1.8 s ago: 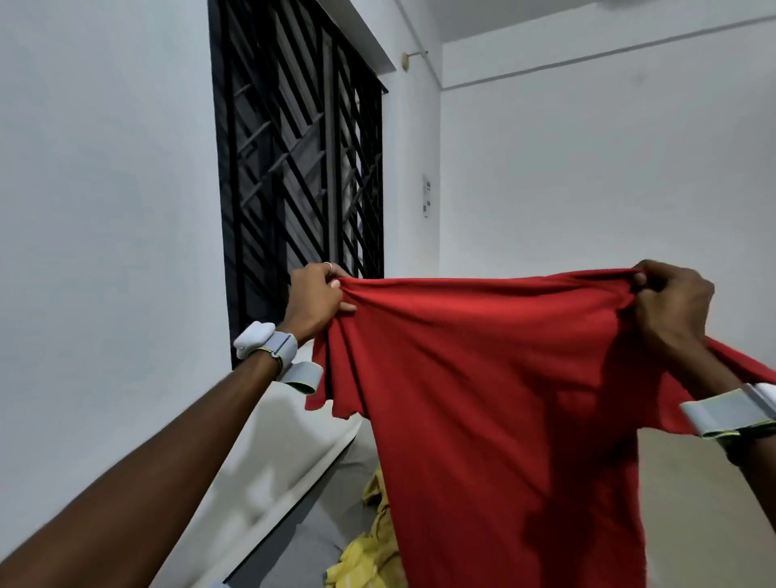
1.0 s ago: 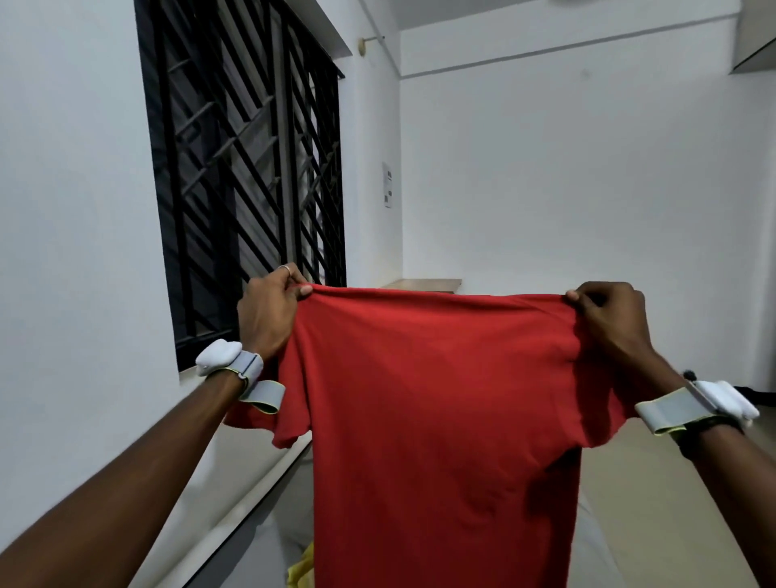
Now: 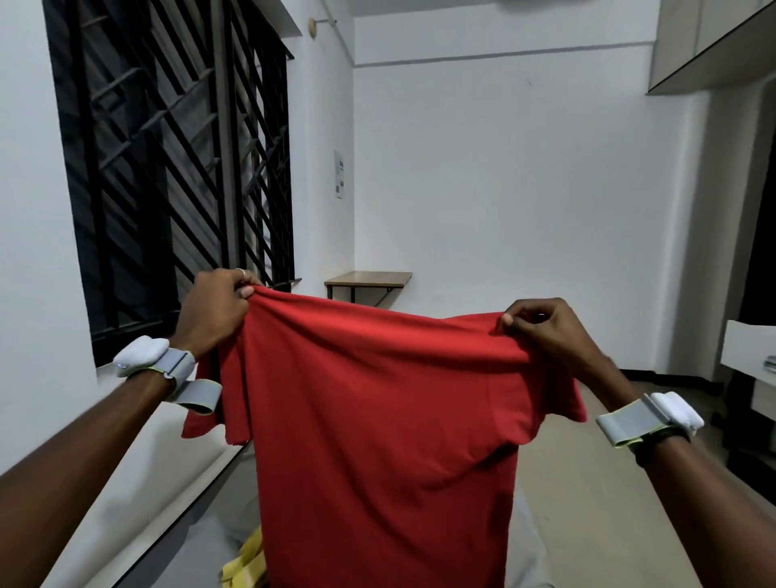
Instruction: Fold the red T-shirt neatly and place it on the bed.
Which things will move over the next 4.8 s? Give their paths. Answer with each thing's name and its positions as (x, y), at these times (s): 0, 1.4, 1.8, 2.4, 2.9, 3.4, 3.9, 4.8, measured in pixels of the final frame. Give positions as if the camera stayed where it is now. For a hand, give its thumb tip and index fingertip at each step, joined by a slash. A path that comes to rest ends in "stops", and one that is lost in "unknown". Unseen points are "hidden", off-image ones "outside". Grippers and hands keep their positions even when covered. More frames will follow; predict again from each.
red T-shirt: (382, 455) (301, 492) (271, 489) (297, 489) (312, 485) (402, 375) (370, 446) (355, 474)
left hand: (243, 291)/(263, 289) (287, 281)/(307, 286) (267, 290)/(289, 296) (230, 289)/(251, 291) (202, 287)/(222, 286) (229, 230)/(241, 229) (271, 242)/(286, 243) (266, 255)/(281, 256)
right hand: (499, 322)/(504, 330) (372, 488)/(368, 483) (317, 572)/(295, 554) (386, 487)/(387, 479) (441, 435)/(457, 434) (557, 266)/(542, 248) (513, 315)/(518, 325) (463, 415)/(464, 407)

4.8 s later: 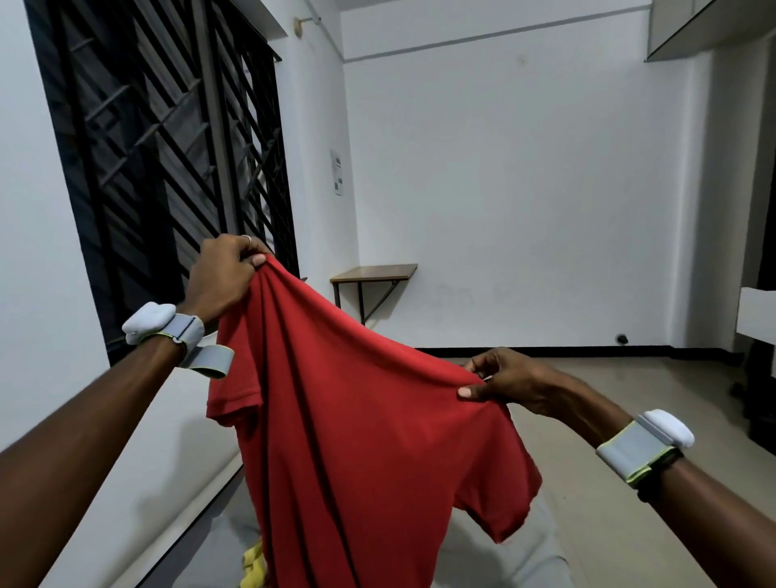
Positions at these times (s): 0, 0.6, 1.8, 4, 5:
red T-shirt: (358, 461) (344, 471) (411, 396) (425, 563) (420, 552)
yellow striped garment: (253, 566) (253, 566) (253, 566) (228, 519) (208, 547)
left hand: (258, 257)/(272, 257) (253, 269)/(268, 271) (228, 263)/(249, 251) (176, 584)/(148, 577) outside
right hand: (460, 399)/(461, 391) (452, 369)/(446, 392) (565, 252)/(553, 241) (439, 584)/(447, 561) outside

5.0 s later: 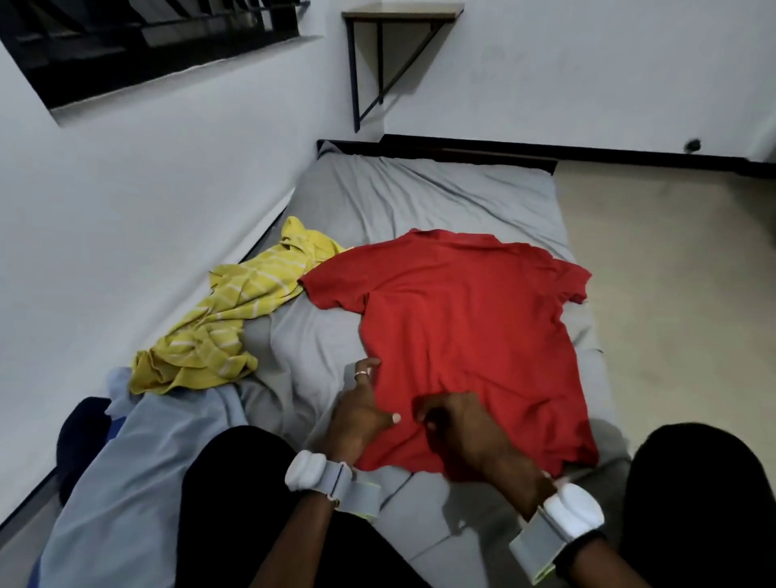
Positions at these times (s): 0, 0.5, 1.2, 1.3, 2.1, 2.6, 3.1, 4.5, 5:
red T-shirt: (467, 339) (470, 355) (478, 363) (475, 359) (472, 348) (472, 363) (473, 356) (461, 356) (461, 362)
left hand: (398, 423)/(379, 368) (411, 446)/(409, 448) (384, 458)/(390, 453) (448, 497)/(447, 465) (435, 451)/(444, 459) (435, 543)/(430, 538) (397, 358)/(385, 347) (347, 305)/(363, 289) (362, 312)/(366, 284)
right hand: (442, 430)/(422, 429) (565, 438)/(579, 447) (640, 506)/(646, 483) (602, 496)/(601, 459) (481, 502)/(472, 481) (507, 542)/(484, 522) (425, 471)/(428, 420) unknown

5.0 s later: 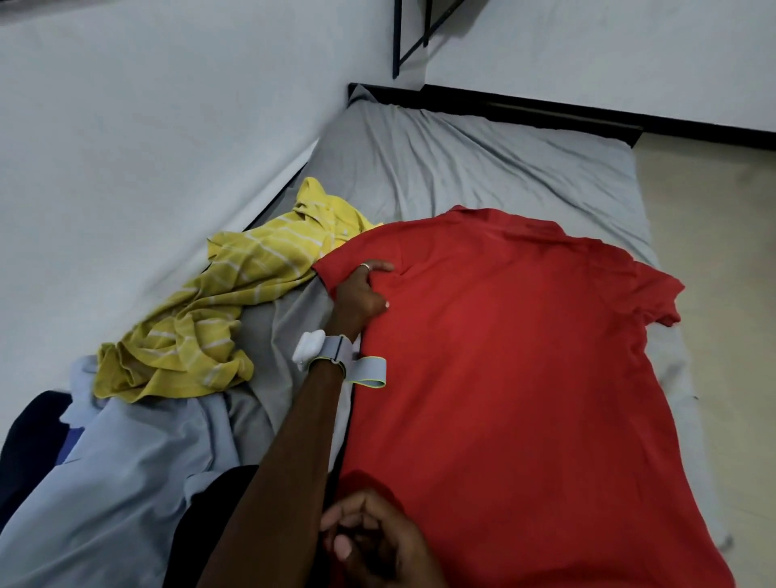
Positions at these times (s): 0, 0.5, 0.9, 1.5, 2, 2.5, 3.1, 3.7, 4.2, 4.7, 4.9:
red T-shirt: (503, 382) (506, 383) (512, 385) (559, 404) (567, 404) (581, 420) (591, 433) (577, 428) (571, 404) (556, 333) (551, 316)
left hand: (384, 307)/(391, 271) (391, 293)/(385, 263) (395, 295)/(391, 255) (466, 293)/(447, 240) (545, 319)/(542, 275) (459, 521)/(438, 459) outside/(467, 542) outside (493, 454)/(489, 426) (483, 320)/(482, 286) (487, 315)/(487, 286)

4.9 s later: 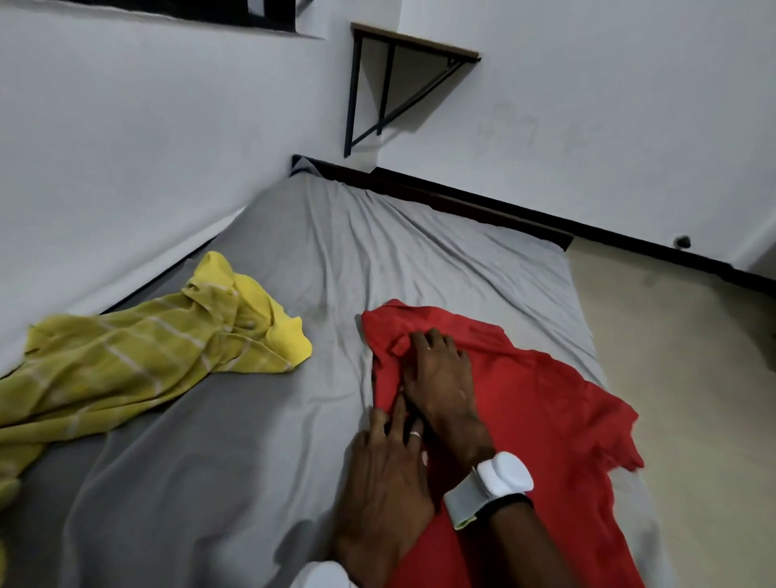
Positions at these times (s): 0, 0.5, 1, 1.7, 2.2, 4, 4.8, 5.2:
red T-shirt: (503, 467) (496, 468) (488, 468) (478, 505) (478, 505) outside (461, 528) (466, 498)
left hand: (422, 463)/(424, 416) (422, 469)/(422, 417) (432, 461)/(427, 400) (401, 402)/(398, 358) (417, 446)/(420, 413) (488, 487)/(504, 458) (480, 504)/(478, 448) (474, 504)/(477, 447)
right hand: (407, 362)/(413, 344) (390, 360)/(376, 336) (500, 337)/(519, 337) (437, 381)/(439, 348) (519, 544)/(518, 492) outside (502, 526)/(500, 480) (506, 380)/(525, 366)

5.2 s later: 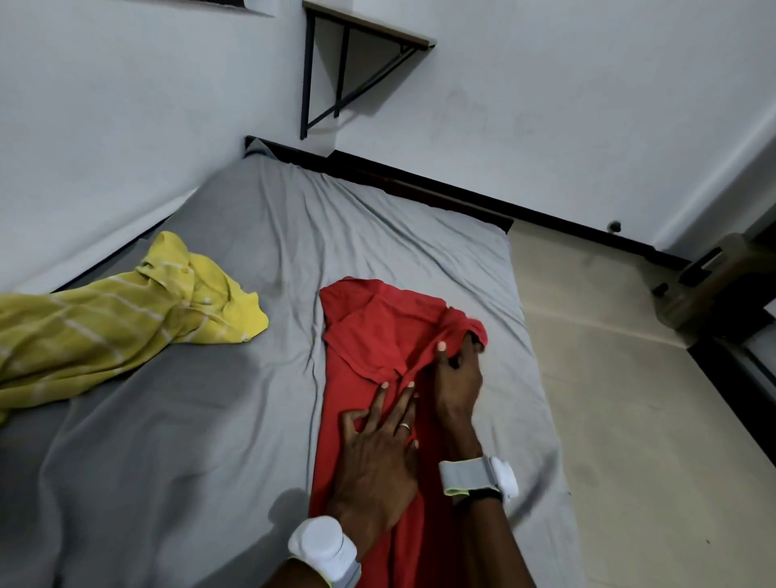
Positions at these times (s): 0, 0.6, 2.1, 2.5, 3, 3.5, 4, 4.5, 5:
red T-shirt: (406, 443) (402, 432) (383, 464) (383, 464) (383, 464) (384, 470) (385, 450) (383, 411) (373, 375)
left hand: (410, 443)/(415, 398) (413, 443)/(419, 402) (395, 438)/(393, 375) (392, 557)/(387, 493) outside outside outside (382, 371)/(379, 370) (347, 289)/(317, 275)
right hand: (440, 342)/(459, 331) (408, 326)/(410, 312) (404, 370)/(415, 342) (412, 505)/(426, 454) outside outside outside (457, 397)/(455, 379) (449, 305)/(464, 293)

